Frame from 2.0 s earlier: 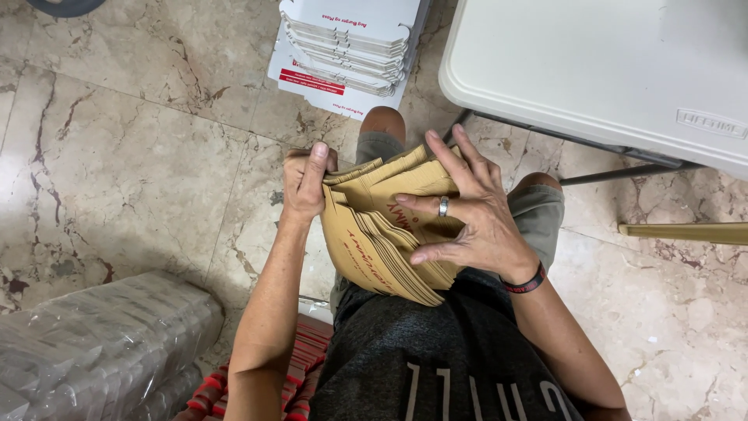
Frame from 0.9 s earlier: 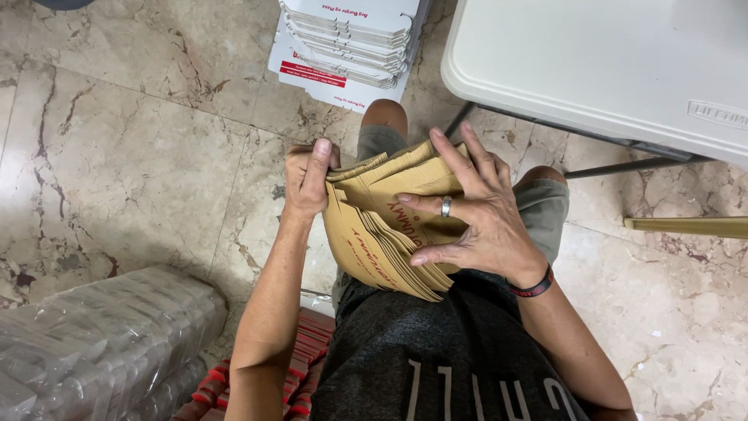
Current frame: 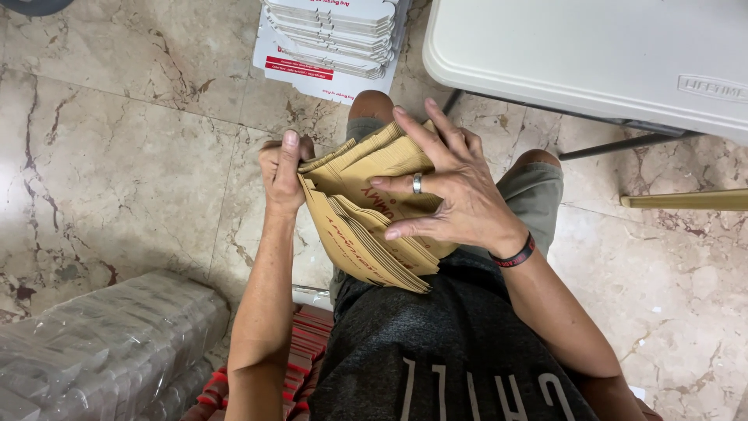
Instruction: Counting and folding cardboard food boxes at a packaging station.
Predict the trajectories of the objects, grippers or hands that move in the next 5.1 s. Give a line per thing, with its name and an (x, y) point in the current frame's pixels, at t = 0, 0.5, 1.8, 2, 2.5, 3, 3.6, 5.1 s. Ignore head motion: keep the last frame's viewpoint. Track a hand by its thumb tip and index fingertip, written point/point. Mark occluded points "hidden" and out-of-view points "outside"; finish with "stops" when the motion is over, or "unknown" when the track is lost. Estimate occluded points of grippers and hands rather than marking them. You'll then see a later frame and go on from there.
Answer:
bundle of flat brown Takoyummy box blanks: (372, 207) (375, 208) (380, 216) (385, 217) (437, 148) (514, 94) (508, 58) (524, 30)
left hand: (292, 135)/(301, 174) (296, 133)/(302, 176) (334, 150)/(330, 173) (367, 182)/(354, 175) (403, 98)/(360, 106) outside/(456, 21) outside/(433, 20) outside
right hand: (389, 241)/(374, 186) (405, 204)/(374, 187) (416, 231)/(475, 152) (428, 237)/(498, 156) (509, 167)/outside outside outside outside

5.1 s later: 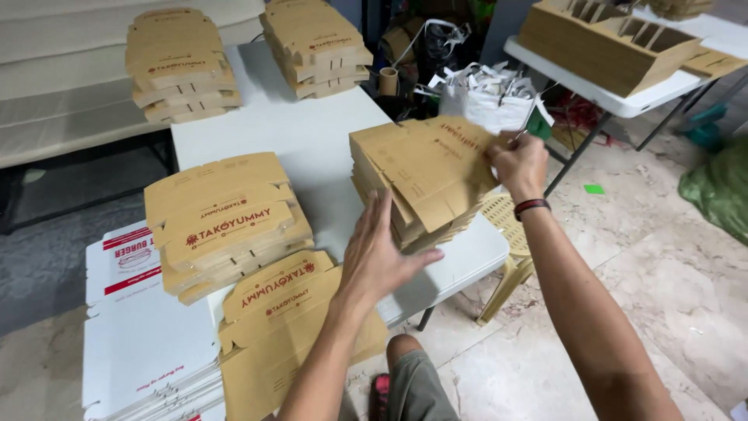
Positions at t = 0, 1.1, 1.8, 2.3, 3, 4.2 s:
thick bundle of flat brown Takoyummy box blanks: (430, 164) (418, 165) (418, 165) (418, 165) (364, 220) outside
left hand: (449, 258)/(391, 196) (421, 217)/(387, 182) (417, 220)/(383, 188) (417, 224)/(382, 186) (309, 215)/(305, 212) outside
right hand: (488, 152)/(497, 138) (460, 153)/(481, 148) (460, 157)/(482, 147) (456, 155)/(480, 146) (421, 215)/(453, 241) outside

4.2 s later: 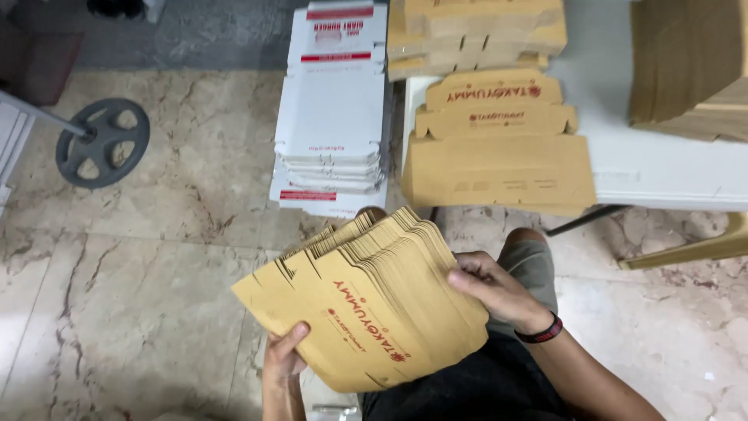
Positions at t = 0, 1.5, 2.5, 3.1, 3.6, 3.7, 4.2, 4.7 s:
thick bundle of flat brown Takoyummy box blanks: (362, 304) (367, 292) (375, 303) (381, 311) (381, 314) (381, 312) (381, 301) (390, 309)
left hand: (305, 329)/(298, 290) (310, 300)/(308, 269) (314, 300)/(312, 268) (316, 301)/(320, 278) (315, 305)/(321, 286) (315, 305)/(320, 285) (320, 301)/(314, 266) (324, 298)/(330, 276)
right hand: (441, 286)/(452, 297) (412, 298)/(424, 305) (408, 308)/(420, 310) (407, 314)/(447, 308) (405, 304)/(450, 307) (408, 297)/(438, 274) (405, 311)/(420, 303) (428, 332)/(417, 275)

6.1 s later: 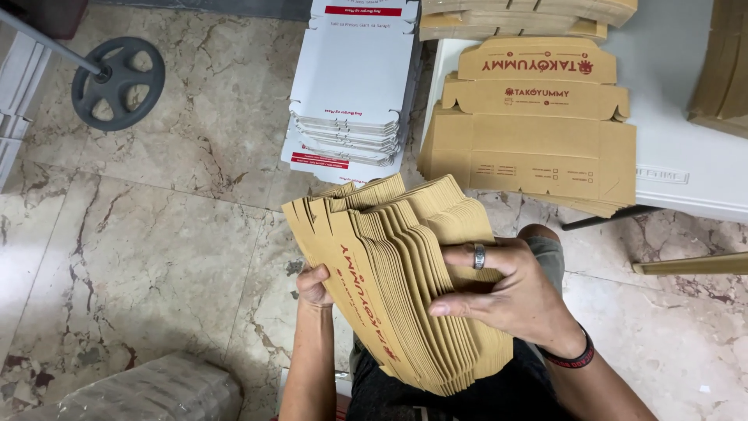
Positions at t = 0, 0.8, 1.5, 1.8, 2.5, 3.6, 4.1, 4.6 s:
thick bundle of flat brown Takoyummy box blanks: (397, 284) (396, 274) (388, 253) (391, 257) (396, 264) (398, 349) (519, 215) (541, 190)
left hand: (328, 270)/(336, 241) (328, 257)/(340, 236) (321, 257)/(325, 226) (323, 261)/(328, 227) (324, 262)/(338, 231) unknown
right hand: (434, 319)/(435, 259) (429, 294)/(425, 244) (444, 248)/(423, 223) (424, 294)/(428, 227) (423, 292)/(421, 232) (632, 55)/(604, 27) (556, 30)/(570, 13) (732, 327)/(665, 262)

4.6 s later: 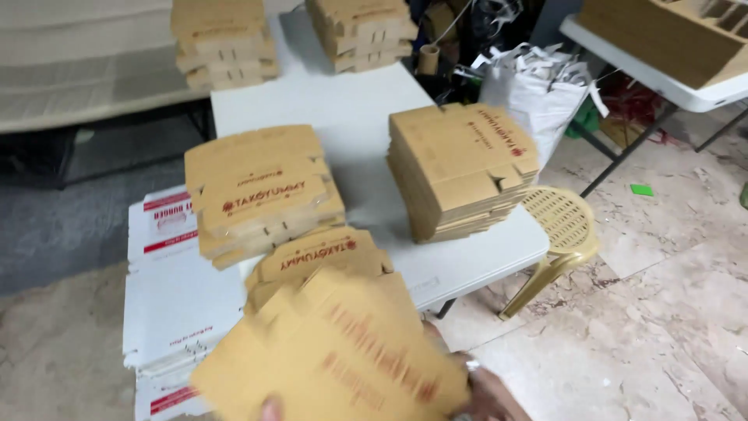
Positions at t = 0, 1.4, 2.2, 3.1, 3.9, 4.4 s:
bundle of flat brown Takoyummy box blanks: (316, 257) (306, 327) (315, 263) (320, 280) (300, 264) (253, 151)
thick bundle of flat brown Takoyummy box blanks: (333, 357) (463, 151) stops
right hand: (464, 401)/(432, 361) (374, 333)/(382, 307) (370, 267)/(375, 221) (380, 277)/(392, 237) (380, 268)/(386, 235) (329, 137)/(333, 140)

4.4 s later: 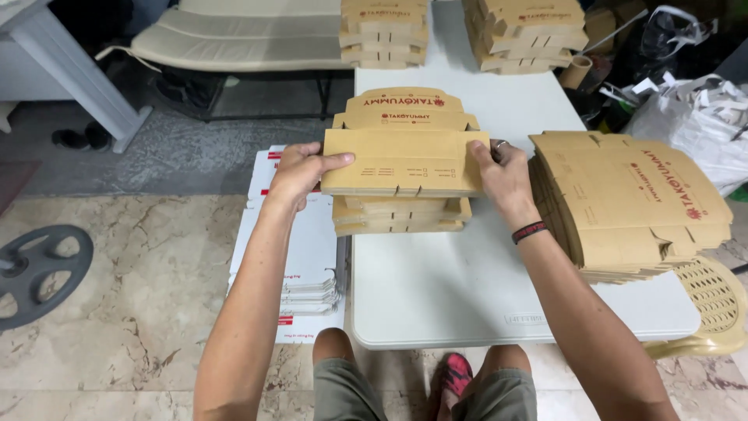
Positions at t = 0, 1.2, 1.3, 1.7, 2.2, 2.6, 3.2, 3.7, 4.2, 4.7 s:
bundle of flat brown Takoyummy box blanks: (404, 143) (399, 164) (395, 151) (410, 131) (407, 159) (402, 139) (405, 87) (467, 67) (555, 64) (574, 61)
tall stack of flat brown Takoyummy box blanks: (401, 210) (401, 210) (401, 210) (401, 210) (406, 146) (399, 128) (404, 65) (466, 50) (550, 53) (567, 56)
left hand: (356, 156)/(336, 147) (419, 94)/(387, 115) (420, 92)/(389, 114) (375, 59)/(358, 66) (326, 149)/(345, 170) (334, 134)/(355, 156) (341, 59)/(355, 97) (409, 51)/(418, 82) (490, 42)/(491, 72) (509, 41)/(506, 73)
right hand: (480, 147)/(480, 150) (387, 220)/(386, 217) (387, 209)/(390, 212) (417, 262)/(414, 264) (494, 171)/(486, 205) (487, 136)/(453, 154) (462, 86)/(448, 114) (512, 82)/(508, 97) (600, 83)/(595, 100) (622, 83)/(608, 105)

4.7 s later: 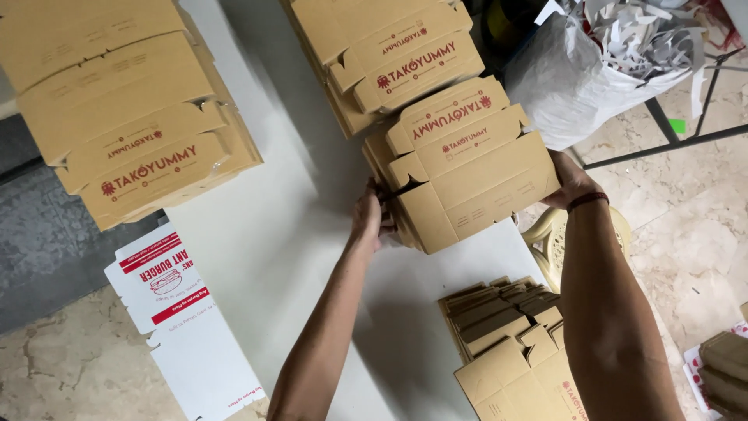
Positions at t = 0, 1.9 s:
bundle of flat brown Takoyummy box blanks: (467, 164) (471, 219)
tall stack of flat brown Takoyummy box blanks: (458, 173) (461, 241)
left hand: (373, 174)/(383, 188) outside
right hand: (528, 153)/(513, 168) outside

